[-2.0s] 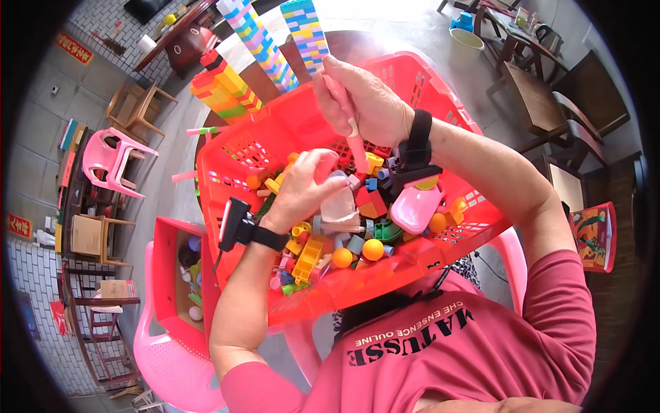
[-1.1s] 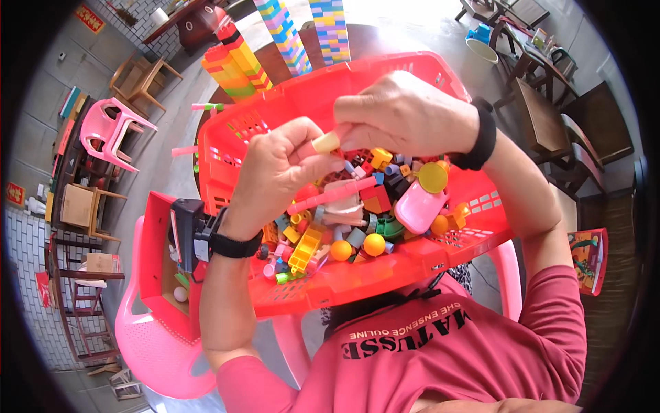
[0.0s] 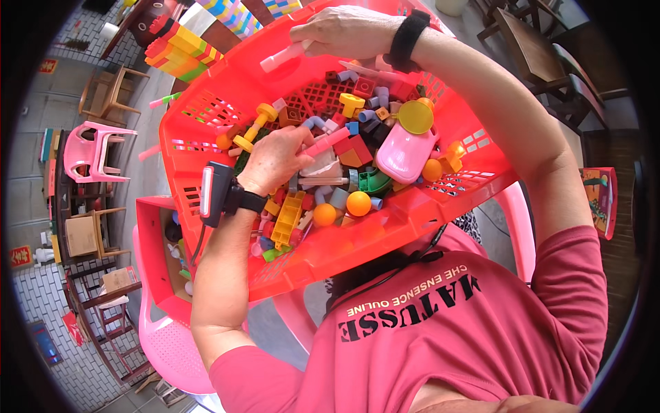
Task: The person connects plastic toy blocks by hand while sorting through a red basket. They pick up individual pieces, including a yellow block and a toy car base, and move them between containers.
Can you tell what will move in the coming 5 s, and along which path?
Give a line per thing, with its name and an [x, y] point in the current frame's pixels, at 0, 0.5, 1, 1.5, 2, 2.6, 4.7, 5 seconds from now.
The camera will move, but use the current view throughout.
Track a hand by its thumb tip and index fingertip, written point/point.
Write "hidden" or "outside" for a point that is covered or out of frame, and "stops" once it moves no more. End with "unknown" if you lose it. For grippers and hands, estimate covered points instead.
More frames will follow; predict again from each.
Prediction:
red plastic basket: [335, 150] [335, 150] [335, 150] [335, 150] [335, 150] [335, 150] [332, 145] [322, 140]
long pink tube stick: [318, 148] [236, 106] [248, 93] [262, 113] [265, 109] [253, 112] [209, 99] [108, 144]
short pink tube piece: [285, 56] [286, 28] [287, 51] [298, 83] [291, 89] [295, 80] [232, 33] [84, 91]
left hand: [307, 159]/[305, 143] [232, 101]/[236, 85] [253, 98]/[253, 90] [269, 117]/[265, 107] [280, 111]/[263, 109] [284, 101]/[274, 84] [217, 105]/[208, 97] [116, 132]/[117, 128]
right hand: [313, 51]/[313, 41] [289, 28]/[290, 21] [304, 50]/[293, 40] [311, 81]/[314, 72] [304, 92]/[312, 78] [306, 77]/[307, 62] [361, 9]/outside [360, 12]/outside

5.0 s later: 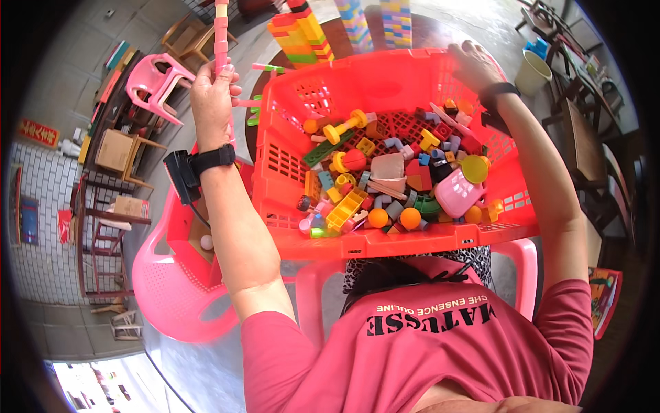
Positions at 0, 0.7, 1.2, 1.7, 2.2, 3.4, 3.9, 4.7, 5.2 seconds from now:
red plastic basket: [392, 160] [401, 169] [398, 171] [393, 172] [394, 171] [388, 173] [390, 177] [395, 183] [396, 184]
long pink tube stick: [222, 72] [271, 126] [291, 80] hidden hidden hidden hidden hidden hidden
short pink tube piece: [221, 15] [289, 70] hidden hidden hidden hidden hidden hidden hidden
yellow dumbbell-shaped wheel axle: [344, 126] [344, 126] [344, 126] [344, 126] [344, 128] [201, 121] [205, 222] hidden hidden
yellow wheel connector piece: [339, 162] [339, 162] [339, 162] [339, 162] [339, 162] [339, 162] [339, 162] [343, 139] [345, 125]
left hand: [233, 66]/[233, 64] [276, 108]/[277, 100] [277, 90]/[280, 86] [279, 58]/[280, 53] [341, 135]/[338, 124] [206, 126]/[200, 123] [205, 219]/[203, 221] [340, 179]/[339, 158] [342, 128]/[343, 116]
right hand: [459, 69]/[452, 48] [471, 73]/[455, 49] [466, 75]/[454, 49] [463, 72]/[449, 47] [456, 65]/[450, 52] [461, 69]/[446, 43] [459, 70]/[451, 52] [451, 61]/[444, 45] [453, 61]/[443, 42]

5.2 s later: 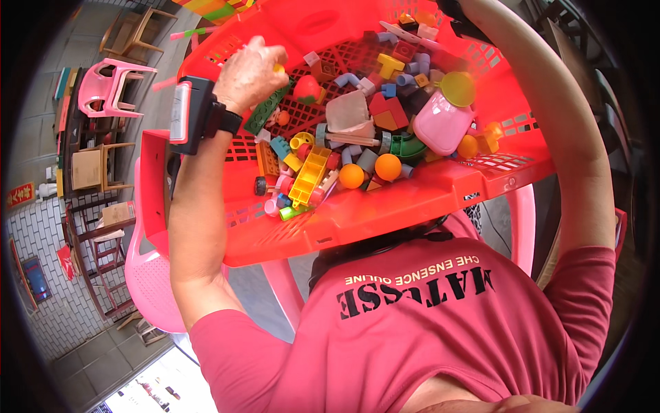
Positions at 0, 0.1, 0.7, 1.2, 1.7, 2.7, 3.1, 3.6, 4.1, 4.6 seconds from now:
yellow wheel connector piece: [277, 69] hidden hidden hidden [285, 63] hidden hidden [283, 40] [293, 48] [318, 60]
yellow wheel connector piece: [301, 142] [301, 142] [300, 140] [295, 117] [309, 28] [295, 33] [290, 35] [304, 5] [322, 22] [352, 62]
pale yellow tube: hidden hidden hidden hidden hidden [355, 179] [352, 163] [346, 139] [339, 110] [329, 28]
left hand: [278, 73]/[278, 59] [282, 59]/[282, 51] [301, 144]/[278, 140] [288, 118]/[279, 111] [298, 29]/[302, 33] [278, 8]/[286, 8] [289, 11]/[296, 13] [292, 12]/[296, 13] [309, 24]/[308, 25] [337, 33]/[343, 33]
right hand: outside outside outside outside outside [357, 104]/[338, 99] [366, 194]/[359, 188] [363, 193]/[364, 186] [357, 111]/[345, 98] [335, 36]/[339, 26]

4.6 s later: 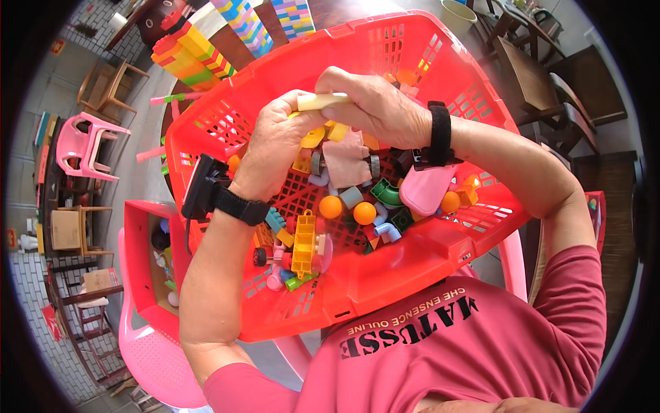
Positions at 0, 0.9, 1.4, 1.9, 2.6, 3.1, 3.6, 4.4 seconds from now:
yellow wheel connector piece: [312, 134] [285, 97] [292, 107] [305, 103] [283, 107] [262, 105] [261, 98] [273, 109]
yellow wheel connector piece: [337, 130] [356, 173] [356, 173] [356, 173] [356, 173] [356, 173] [352, 174] [349, 97]
pale yellow tube: [321, 101] [313, 116] [321, 108] [343, 114] [305, 77] [284, 69] [282, 62] [301, 76]
left hand: [327, 105]/[331, 103] [258, 79]/[286, 70] [283, 88]/[292, 92] [297, 83]/[313, 82] [285, 90]/[274, 90] [273, 79]/[270, 70] [269, 70]/[273, 64] [287, 82]/[292, 74]
right hand: [327, 109]/[328, 98] [322, 126]/[333, 122] [328, 117]/[337, 107] [334, 117]/[334, 97] outside [421, 223]/[420, 227] [369, 181]/[351, 165] [359, 116]/[334, 108]

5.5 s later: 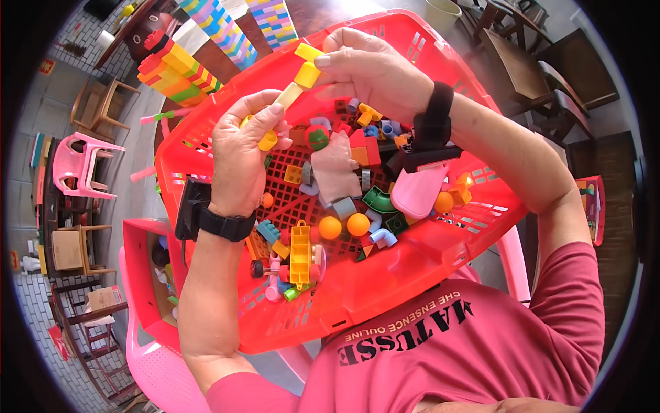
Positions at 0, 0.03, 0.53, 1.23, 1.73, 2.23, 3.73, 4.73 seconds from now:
yellow wheel connector piece: [262, 134] [263, 133] [265, 142] hidden hidden [285, 138] hidden hidden
yellow wheel connector piece: [307, 64] [308, 67] [320, 84] [262, 165] [290, 133] [311, 111] hidden hidden
pale yellow tube: [289, 96] [288, 96] [292, 107] hidden hidden [297, 122] hidden hidden
yellow toy car base with red wheels: [300, 255] [300, 255] [300, 255] [300, 255] [300, 255] [300, 255] [300, 255] [284, 193]
left hand: [274, 105]/[278, 93] [274, 105]/[278, 93] [281, 113]/[284, 103] [230, 128]/[255, 106] [226, 128]/[239, 102] [278, 105]/[293, 103] [147, 277]/[140, 272] [279, 213]/[289, 183]
right hand: [319, 60]/[317, 55] [318, 61]/[315, 56] [317, 79]/[310, 80] [285, 169]/[277, 133] [268, 160]/[269, 131] [282, 94]/[297, 80] [336, 126]/[326, 116] [335, 122]/[318, 104]

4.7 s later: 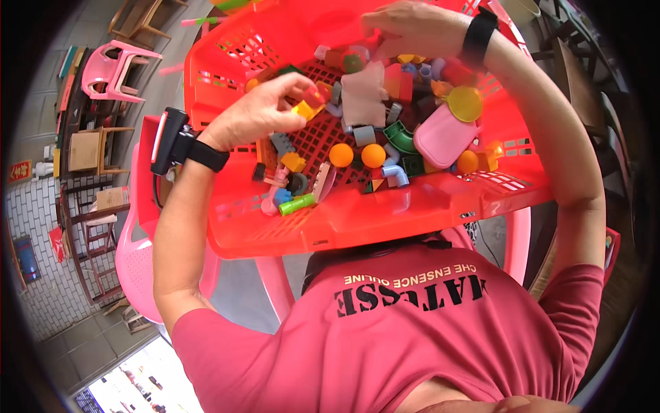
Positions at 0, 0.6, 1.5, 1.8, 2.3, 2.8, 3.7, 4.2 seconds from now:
yellow toy car base with red wheels: [306, 106] [341, 38] [387, 53] [388, 55] [397, 61] [403, 53] [399, 51] [396, 46]
gray-wheeled axle with pale wrapper: [364, 98] [364, 98] [364, 98] [363, 81] [363, 81] [357, 67] [315, 63] [327, 34]
left hand: [296, 125]/[315, 99] [295, 12]/[322, 17] [353, 88]/[365, 65] [367, 140]/[393, 125] [352, 124]/[380, 120] [349, 70]/[352, 59] [290, 50]/[277, 42] [272, 21]/[276, 22]
right hand: [378, 51]/[364, 31] [366, 54]/[346, 13] [391, 51]/[382, 35] [393, 56]/[379, 43] [391, 59]/[375, 48] [395, 56]/[376, 47] [399, 51]/[378, 44] [399, 39]/[369, 20]

